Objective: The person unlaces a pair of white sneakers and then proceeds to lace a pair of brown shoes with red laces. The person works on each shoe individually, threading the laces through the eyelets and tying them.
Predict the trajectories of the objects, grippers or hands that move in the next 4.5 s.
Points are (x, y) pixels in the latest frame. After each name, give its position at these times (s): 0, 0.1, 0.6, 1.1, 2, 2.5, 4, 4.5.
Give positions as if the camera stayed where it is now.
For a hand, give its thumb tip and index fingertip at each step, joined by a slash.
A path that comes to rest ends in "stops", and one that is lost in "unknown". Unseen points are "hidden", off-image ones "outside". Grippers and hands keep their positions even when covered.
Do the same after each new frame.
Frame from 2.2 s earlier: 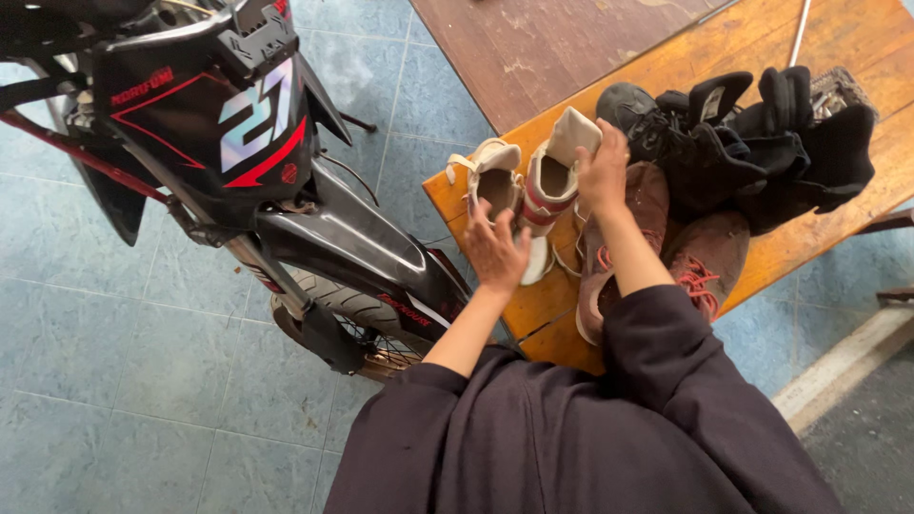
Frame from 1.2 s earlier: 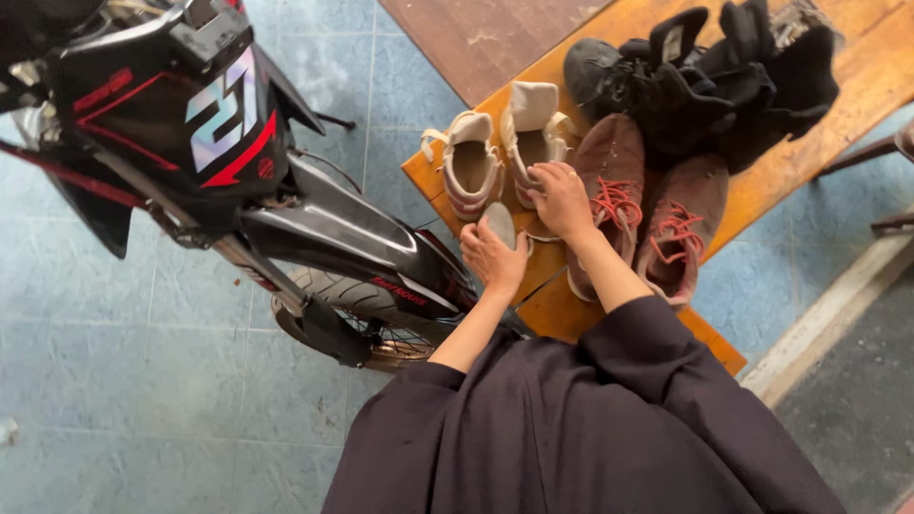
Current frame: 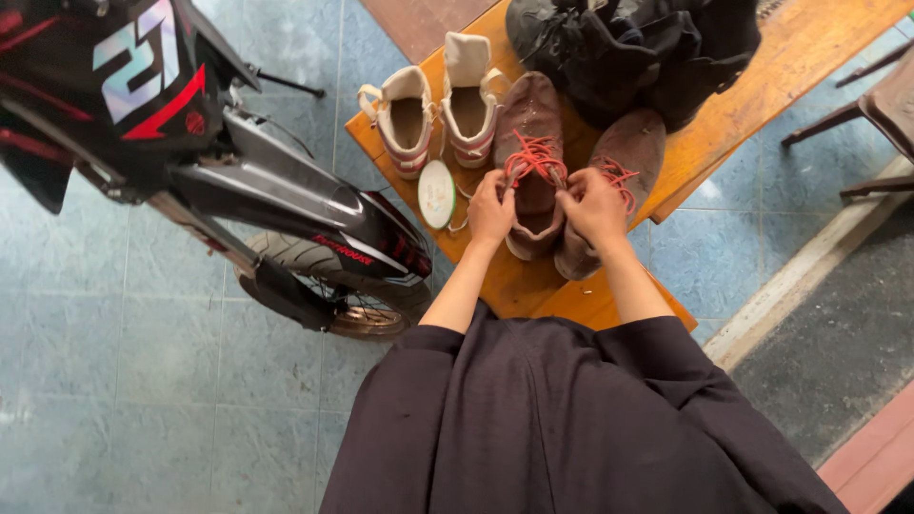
red shoelace: (534, 158) (536, 160) (535, 161) (541, 160) (532, 161) (525, 160) (520, 165) (514, 158)
left hand: (510, 190)/(504, 176) (514, 192)/(508, 175) (518, 173)/(515, 170) (525, 181)/(513, 162) (512, 188)/(502, 170) (517, 179)/(513, 178) (484, 165)/(479, 151) (519, 201)/(504, 197)
right hand: (561, 194)/(572, 183) (568, 182)/(576, 170) (564, 177)/(566, 172) (569, 169)/(583, 153) (521, 188)/(524, 181) (528, 167)/(535, 166) (537, 163)/(532, 149) (517, 185)/(512, 186)

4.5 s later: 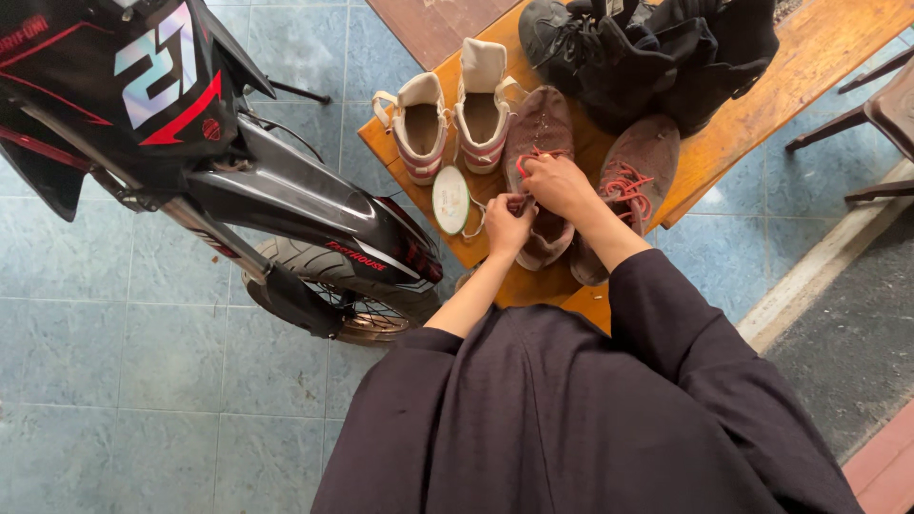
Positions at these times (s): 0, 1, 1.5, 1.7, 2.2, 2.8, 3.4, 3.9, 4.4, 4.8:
red shoelace: (528, 163) (530, 164) (552, 167) (552, 166) (552, 167) (550, 170) (549, 163) (550, 172) (550, 176) (557, 173)
left hand: (534, 205)/(520, 202) (529, 183)/(524, 186) (541, 152)/(529, 136) (543, 178)/(538, 165) (565, 196)/(558, 193) (545, 184)/(545, 182) (563, 177)/(558, 188) (551, 184)/(546, 191) (554, 203)/(543, 205) (557, 223)/(543, 180)
right hand: (534, 189)/(528, 191) (536, 182)/(539, 169) (578, 164)/(579, 154) (575, 177)/(582, 175) (576, 190)/(572, 189) (584, 178)/(587, 164) (571, 198)/(573, 186) (564, 189)/(569, 187) (584, 151)/(581, 164) (595, 160)/(597, 161)

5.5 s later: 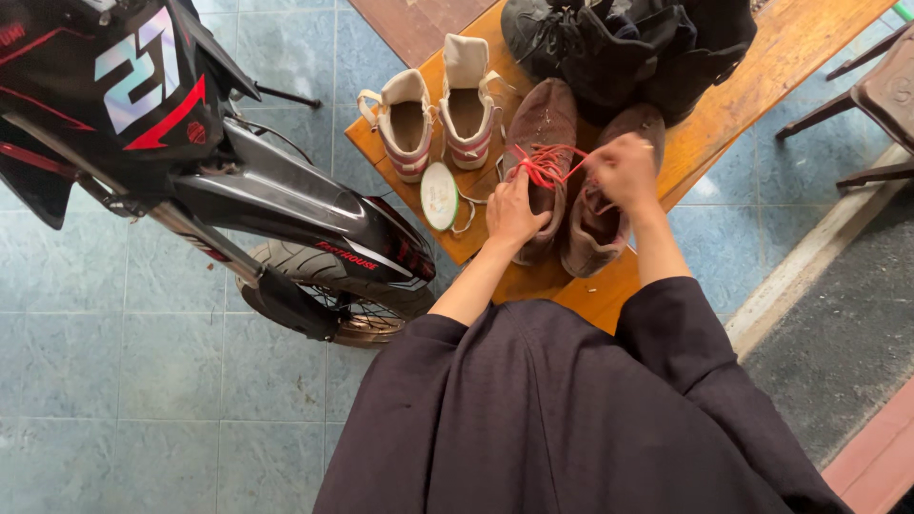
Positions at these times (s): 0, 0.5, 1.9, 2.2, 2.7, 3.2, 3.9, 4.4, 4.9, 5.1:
red shoelace: (544, 166) (541, 165) (546, 160) (547, 161) (544, 163) (545, 163) (549, 161) (535, 161) (521, 143) (523, 151)
left hand: (548, 216)/(522, 165) (546, 217)/(512, 162) (553, 213)/(500, 153) (531, 199)/(524, 170) (518, 183)/(514, 174) (515, 184)/(509, 181) (521, 183)/(516, 176) (518, 185)/(509, 164) (521, 188)/(509, 170) (520, 187)/(514, 180)
right hand: (590, 159)/(597, 159) (567, 186)/(562, 177) (567, 182)/(573, 174) (585, 160)/(584, 157) (571, 171)/(574, 170) (572, 164)/(571, 168) (585, 168)/(599, 166) (549, 153)/(544, 146) (525, 172)/(523, 171) (527, 164)/(528, 165)

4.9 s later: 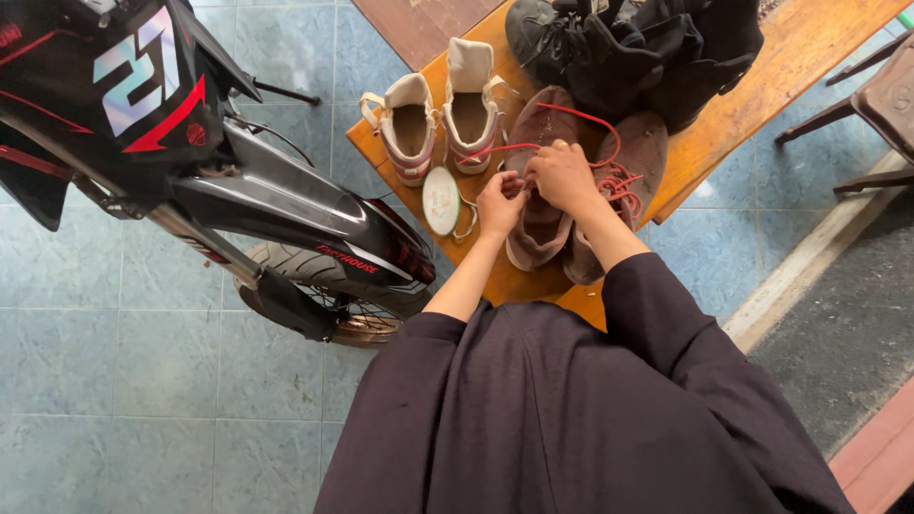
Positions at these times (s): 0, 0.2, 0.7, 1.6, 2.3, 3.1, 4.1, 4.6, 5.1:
red shoelace: (530, 147) (532, 155) (553, 170) (552, 162) (546, 154) (528, 126) (551, 165) stops
left hand: (528, 192)/(516, 174) (527, 192)/(522, 185) (535, 199)/(533, 190) (510, 161)/(518, 168) (517, 177)/(520, 157) (537, 187)/(531, 176) (512, 183)/(514, 182) (524, 181)/(526, 179) (574, 192)/(562, 194)
right hand: (534, 177)/(531, 176) (536, 169)/(536, 170) (564, 140)/(566, 140) (527, 198)/(533, 184) (531, 184)/(534, 180) (534, 110)/(530, 112) (582, 181)/(590, 173) (564, 187)/(569, 176) (579, 177)/(572, 175)

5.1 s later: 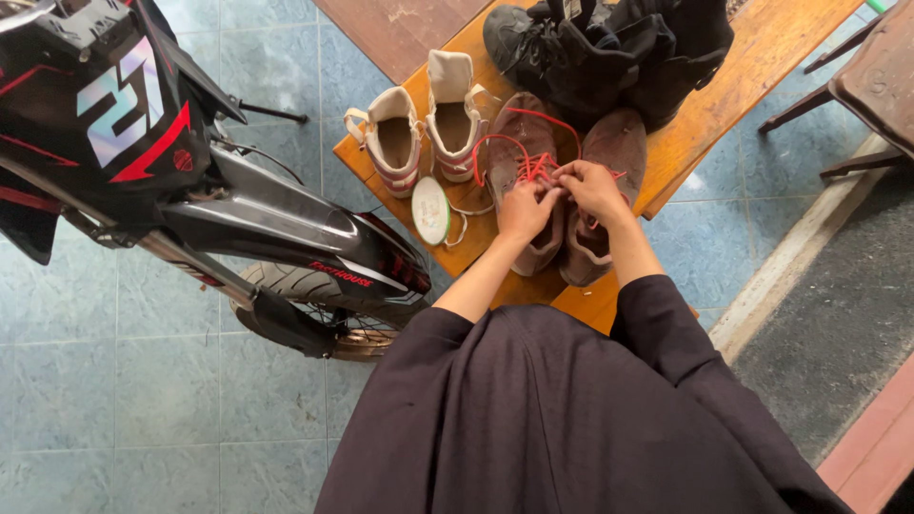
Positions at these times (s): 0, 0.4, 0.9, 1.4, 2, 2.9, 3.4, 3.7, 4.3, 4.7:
left hand: (558, 190)/(546, 193) (548, 194)/(546, 192) (540, 191)/(539, 183) (534, 192)/(536, 186) (524, 188)/(516, 177) (525, 179)/(524, 178) stops
right hand: (561, 175)/(555, 173) (551, 182)/(558, 179) (556, 172)/(551, 179) (555, 170)/(552, 177) (544, 174)/(545, 179) (540, 175)/(537, 182) (551, 160)/(546, 169) (536, 175)/(544, 177) (545, 165)/(545, 172) (562, 159)/(554, 166)

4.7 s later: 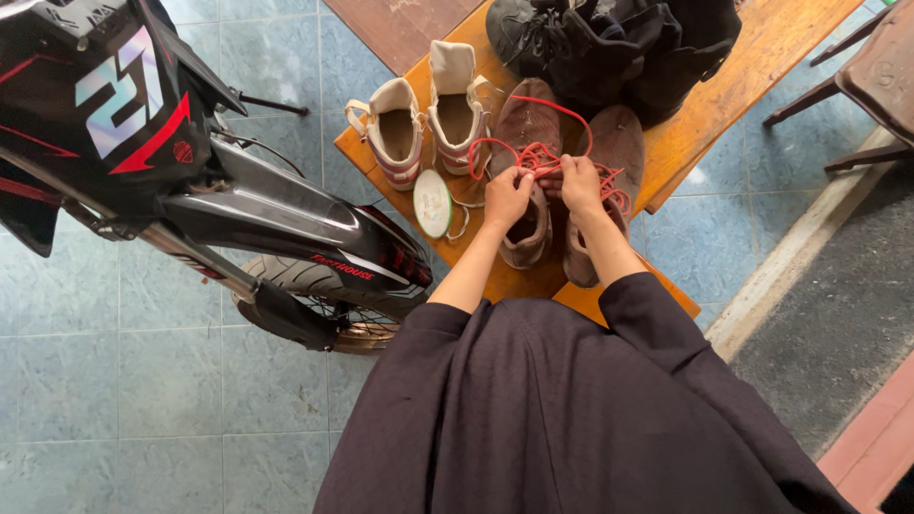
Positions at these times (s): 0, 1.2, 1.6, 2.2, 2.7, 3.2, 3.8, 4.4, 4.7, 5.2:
red shoelace: (537, 160) (544, 159) (552, 161) (549, 157) (552, 155) (558, 163) (553, 162) (554, 150) (577, 124) (579, 119)
left hand: (530, 174)/(529, 174) (537, 174)/(535, 173) (539, 179)/(535, 177) (531, 180)/(525, 173) (554, 193)/(525, 173) (520, 189)/(508, 177) (516, 192)/(512, 184) (523, 199)/(533, 188) stops
right hand: (563, 155)/(555, 163) (581, 158)/(577, 163) (620, 134)/(622, 139) (571, 181)/(570, 177) (642, 153)/(651, 140) (571, 178)/(579, 177) (569, 179)/(572, 176) (547, 180)/(533, 172) (532, 173)/(536, 175) (533, 160)/(528, 163)

